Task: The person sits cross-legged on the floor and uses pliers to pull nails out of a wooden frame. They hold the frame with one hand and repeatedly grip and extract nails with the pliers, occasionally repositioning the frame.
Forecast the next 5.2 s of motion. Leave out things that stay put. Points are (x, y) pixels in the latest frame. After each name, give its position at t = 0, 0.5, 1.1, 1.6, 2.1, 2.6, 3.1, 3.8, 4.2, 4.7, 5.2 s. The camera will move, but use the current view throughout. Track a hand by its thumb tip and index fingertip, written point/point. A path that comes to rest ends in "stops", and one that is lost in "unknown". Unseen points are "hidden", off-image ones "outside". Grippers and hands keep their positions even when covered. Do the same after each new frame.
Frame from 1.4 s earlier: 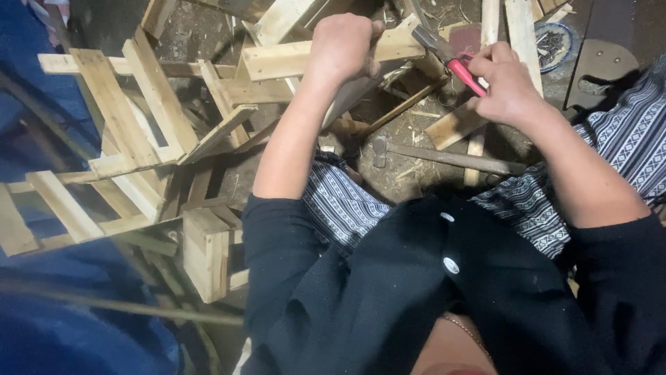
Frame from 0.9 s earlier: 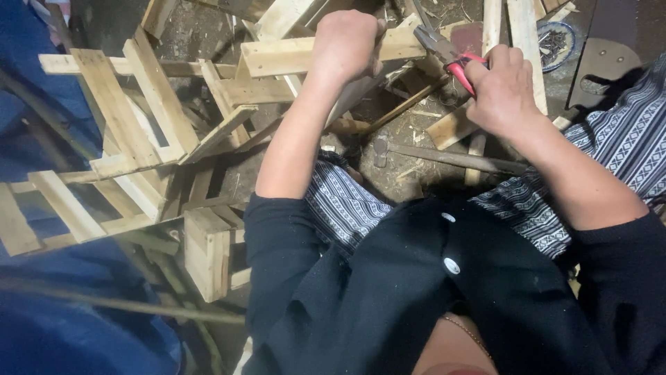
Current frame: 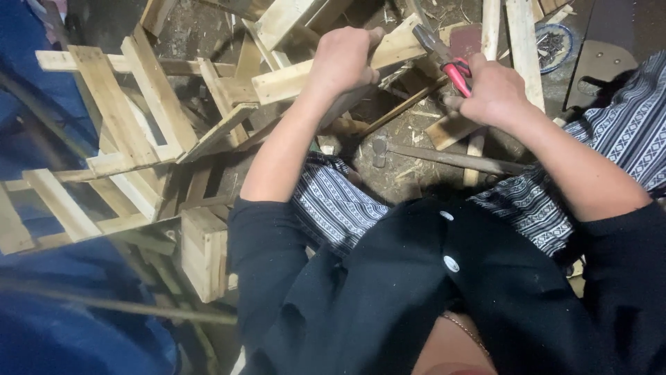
red-handled pliers: (447, 63) (462, 74) (468, 71) (438, 96) (444, 89) (439, 90) (434, 85) (416, 93) (416, 103) (407, 121) (430, 118)
pale wooden slat with nails: (338, 65) (349, 64) (334, 40) (334, 44) (336, 46) (335, 41) (337, 27) (298, 31) (304, 35) stops
partly dismantled wooden frame: (331, 63) (335, 64) (339, 69) (342, 68) (343, 68) (339, 67) stops
left hand: (368, 74)/(370, 48) (371, 76)/(384, 37) (383, 37)/(379, 35) (368, 45)/(386, 27) (362, 53)/(388, 25) (370, 47)/(387, 23) (347, 35)/(272, 18) (299, 19)/(337, 9) (295, 19)/(335, 26) (298, 27)/(326, 40) (285, 26)/(323, 21)
right hand: (448, 101)/(471, 73) (465, 108)/(455, 89) (483, 106)/(473, 96) (456, 132)/(432, 112) (457, 123)/(433, 101) (445, 118)/(421, 104) (436, 114)/(419, 103) (429, 123)/(404, 120) (417, 138)/(406, 134) (416, 143)/(422, 140) (439, 145)/(427, 134)

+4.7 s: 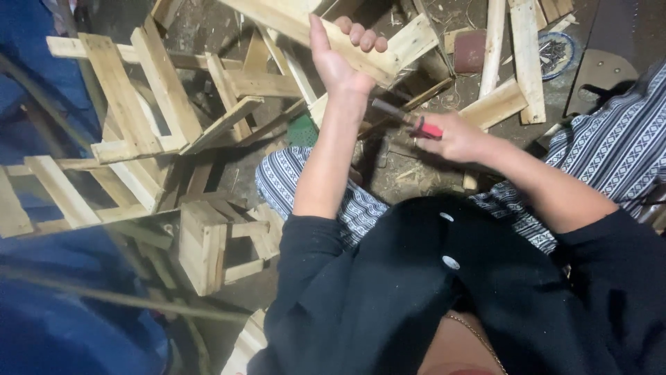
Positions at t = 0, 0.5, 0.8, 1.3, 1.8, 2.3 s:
red-handled pliers: (412, 121) (435, 119) (427, 121) (428, 118) (428, 122) (434, 141)
pale wooden slat with nails: (310, 29) (314, 30) (326, 35) (340, 36) (345, 35) (355, 40)
left hand: (309, 18)/(338, 33) (298, 16)/(336, 13) (313, 17)/(352, 17) (319, 13)/(365, 20) (325, 10)/(362, 28) (335, 15)/(369, 27)
right hand: (419, 143)/(425, 141) (443, 146)/(431, 134) (440, 151)/(431, 143) (437, 153)/(411, 139) (425, 161)/(420, 154) (442, 156)/(436, 140)

